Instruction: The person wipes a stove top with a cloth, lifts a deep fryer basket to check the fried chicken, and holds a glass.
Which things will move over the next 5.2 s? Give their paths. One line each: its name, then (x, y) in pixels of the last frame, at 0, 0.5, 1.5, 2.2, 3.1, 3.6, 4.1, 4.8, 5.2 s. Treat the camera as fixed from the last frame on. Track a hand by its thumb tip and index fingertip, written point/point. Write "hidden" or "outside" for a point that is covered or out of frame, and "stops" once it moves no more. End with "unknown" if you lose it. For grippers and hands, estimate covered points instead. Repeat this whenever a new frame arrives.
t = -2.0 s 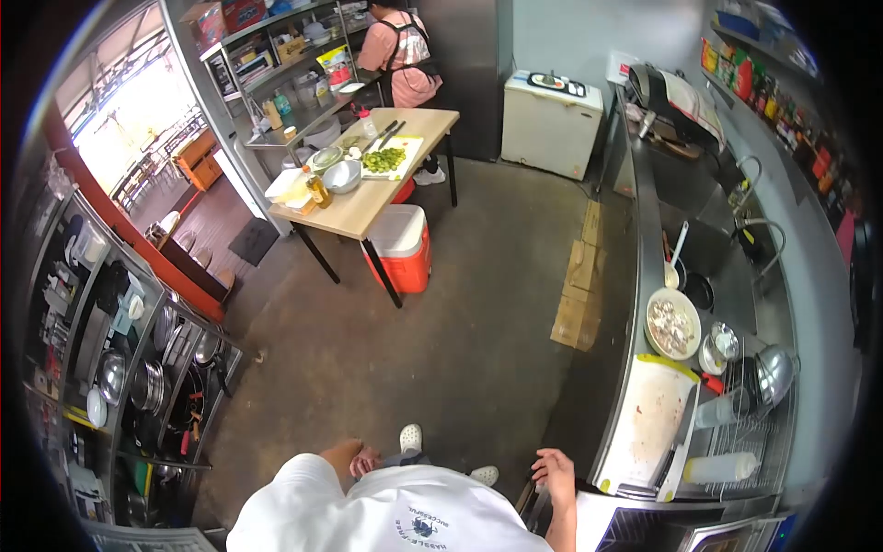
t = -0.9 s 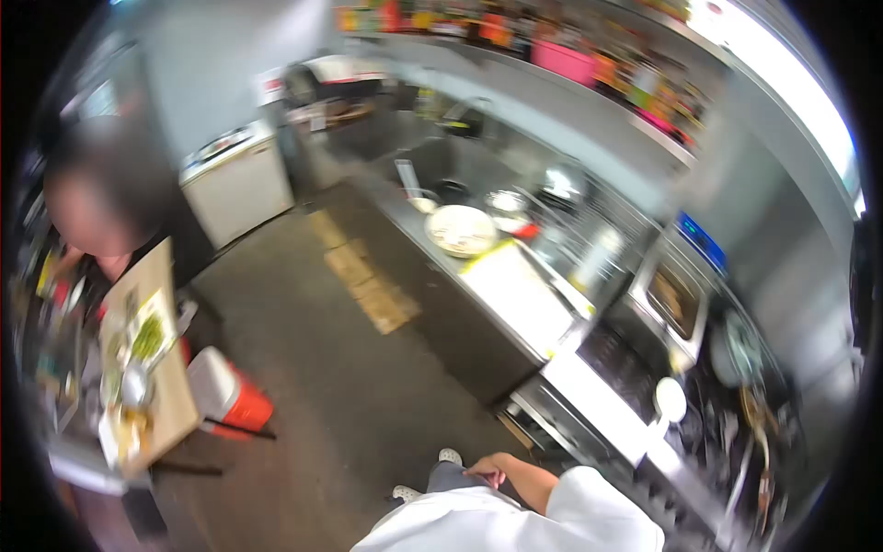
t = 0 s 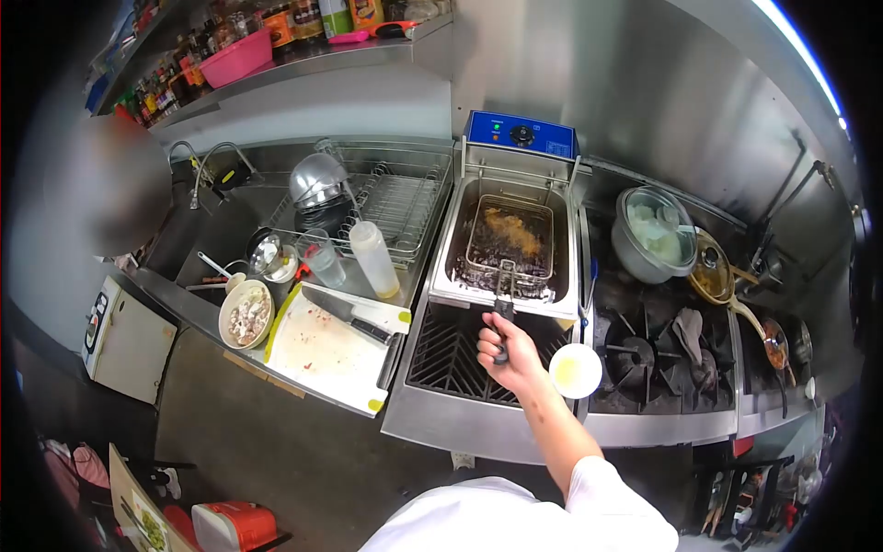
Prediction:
left hand: (374, 509)/(374, 512) (383, 535)/(382, 537) outside unknown
right hand: (497, 315)/(488, 319) (505, 334)/(491, 339) outside outside outside outside outside outside outside

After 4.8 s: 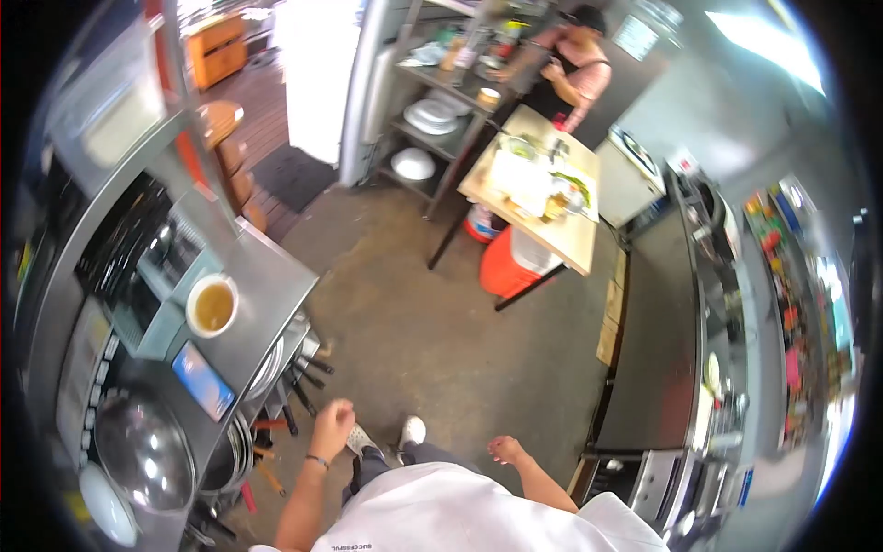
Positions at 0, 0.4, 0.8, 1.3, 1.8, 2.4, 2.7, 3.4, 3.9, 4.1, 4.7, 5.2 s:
right hand: (494, 448)/(489, 445) (504, 486)/(490, 498) (542, 495)/(527, 504) (564, 495)/(546, 499) (675, 481)/(670, 477) (723, 486)/(723, 483) stops

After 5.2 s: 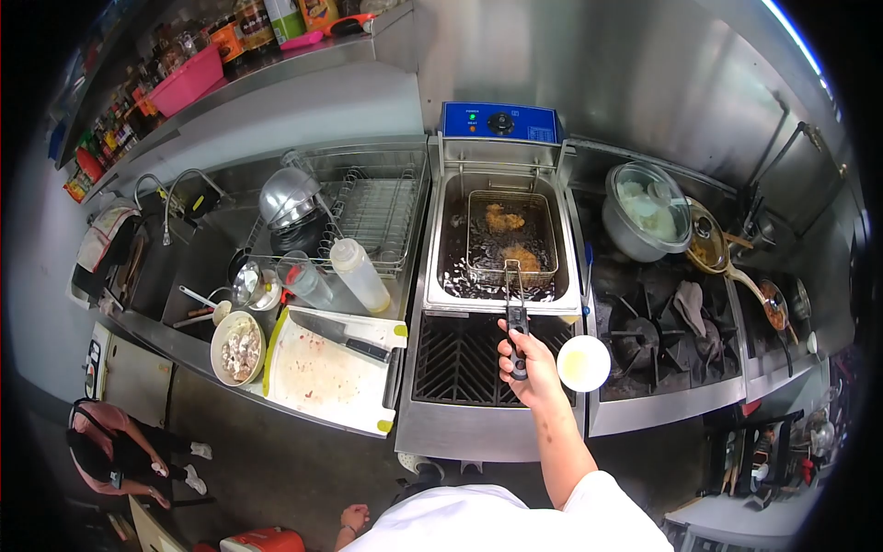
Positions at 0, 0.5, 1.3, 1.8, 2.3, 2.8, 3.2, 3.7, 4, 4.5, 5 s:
wire fryer basket with black handle: (512, 236) (512, 237) (513, 201) (515, 201) (515, 201) (515, 201) (515, 201) (516, 200) (496, 205) (483, 213) (499, 198)
left hand: (363, 508)/(366, 507) (362, 509)/(365, 507) (365, 505)/(369, 505) (364, 504)/(368, 503) (365, 508)/(369, 510) (364, 509)/(369, 509) (365, 496)/(369, 494) (372, 500)/(373, 499) (371, 504)/(373, 505) (370, 491)/(371, 492) (366, 497)/(367, 499)
right hand: (516, 331)/(504, 325) (514, 356)/(506, 344) (535, 300)/(503, 289) (561, 199)/(555, 198) (543, 212)/(543, 208) (642, 238)/(648, 239) (554, 349)/(527, 349) (530, 315)/(512, 280) (496, 396)/(485, 355) (506, 408)/(497, 380) (513, 404)/(504, 370)

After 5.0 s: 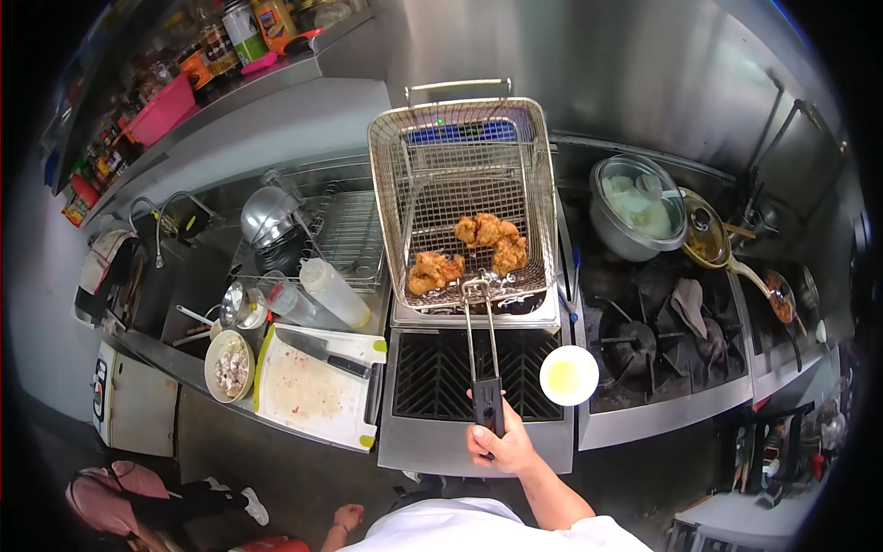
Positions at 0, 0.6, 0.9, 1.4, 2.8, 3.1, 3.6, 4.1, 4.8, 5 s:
wire fryer basket with black handle: (464, 207) (461, 246) (467, 239) (465, 247) (474, 244) (473, 243) (468, 240) (478, 235) (478, 194) (462, 207)
left hand: (360, 508)/(362, 510) (359, 511)/(362, 511) (371, 466)/(370, 457) (435, 313)/(434, 302) (453, 255)/(447, 256) (450, 284)/(473, 250) (483, 290)/(507, 272) (419, 220)/(430, 196) (349, 515)/(361, 526) (341, 521)/(351, 525)
right hand: (473, 428)/(468, 391) (463, 437)/(462, 406) (461, 438)/(460, 408) (457, 447)/(457, 417) (465, 448)/(465, 413) (465, 447)/(465, 412) (464, 447)/(463, 416) (475, 438)/(475, 398) (459, 396)/(456, 348) (454, 377)/(446, 334)

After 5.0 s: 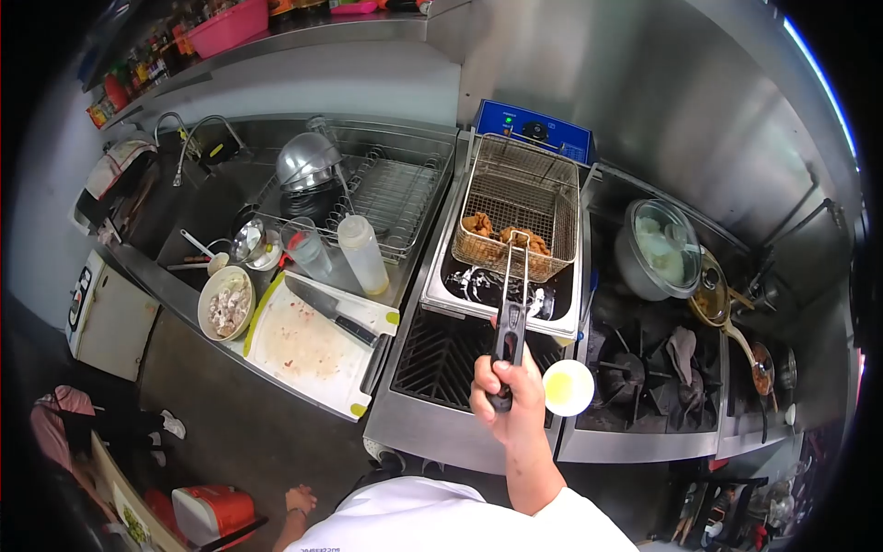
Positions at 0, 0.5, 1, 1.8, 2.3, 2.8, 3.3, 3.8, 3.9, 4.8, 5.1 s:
wire fryer basket with black handle: (519, 207) (518, 221) (515, 226) (515, 226) (515, 226) (515, 226) (515, 226) (515, 226) (515, 226) (515, 226) (521, 213)
left hand: (305, 485)/(313, 492) (325, 477)/(326, 463) (313, 479)/(324, 489) (276, 518)/(287, 525) unknown
right hand: (503, 363)/(497, 321) (537, 314)/(504, 289) (390, 390)/(359, 393) unknown

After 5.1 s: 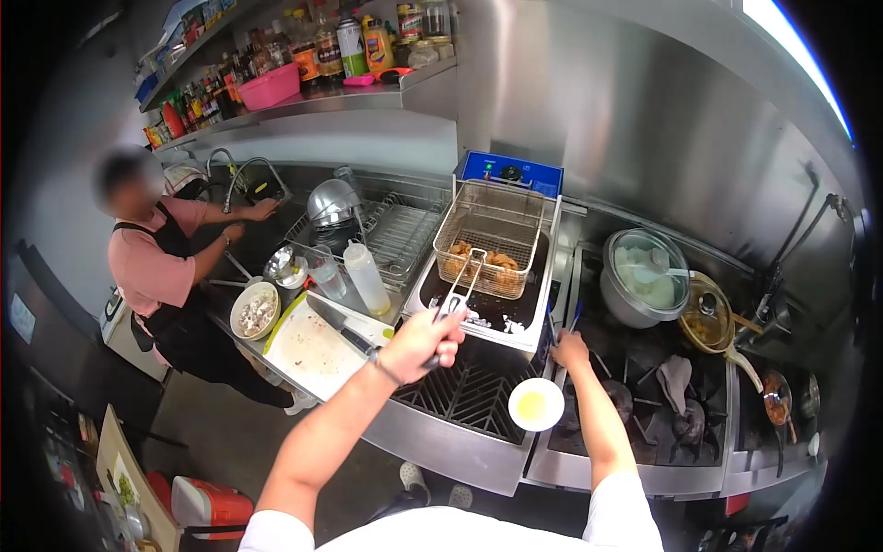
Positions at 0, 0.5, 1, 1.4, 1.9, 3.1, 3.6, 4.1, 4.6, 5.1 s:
wire fryer basket with black handle: (488, 241) (487, 272) (497, 273) (504, 266) (500, 265) (487, 273) (481, 278) stops
blue-tipped metal tongs: (564, 323) (573, 322) (626, 377) (594, 427) (585, 439) (590, 441) (591, 440) (591, 439) (592, 438) (598, 430)
left hand: (459, 308)/(466, 318) (438, 393)/(432, 389) (437, 396)/(431, 388) (439, 394)/(435, 391) (437, 390)/(433, 390) (455, 368)/(451, 370) unknown
right hand: (550, 352)/(562, 336) (581, 345)/(582, 347) (599, 413)/(614, 387) (564, 445)/(601, 436) (559, 451)/(592, 448) (566, 456)/(599, 450) unknown

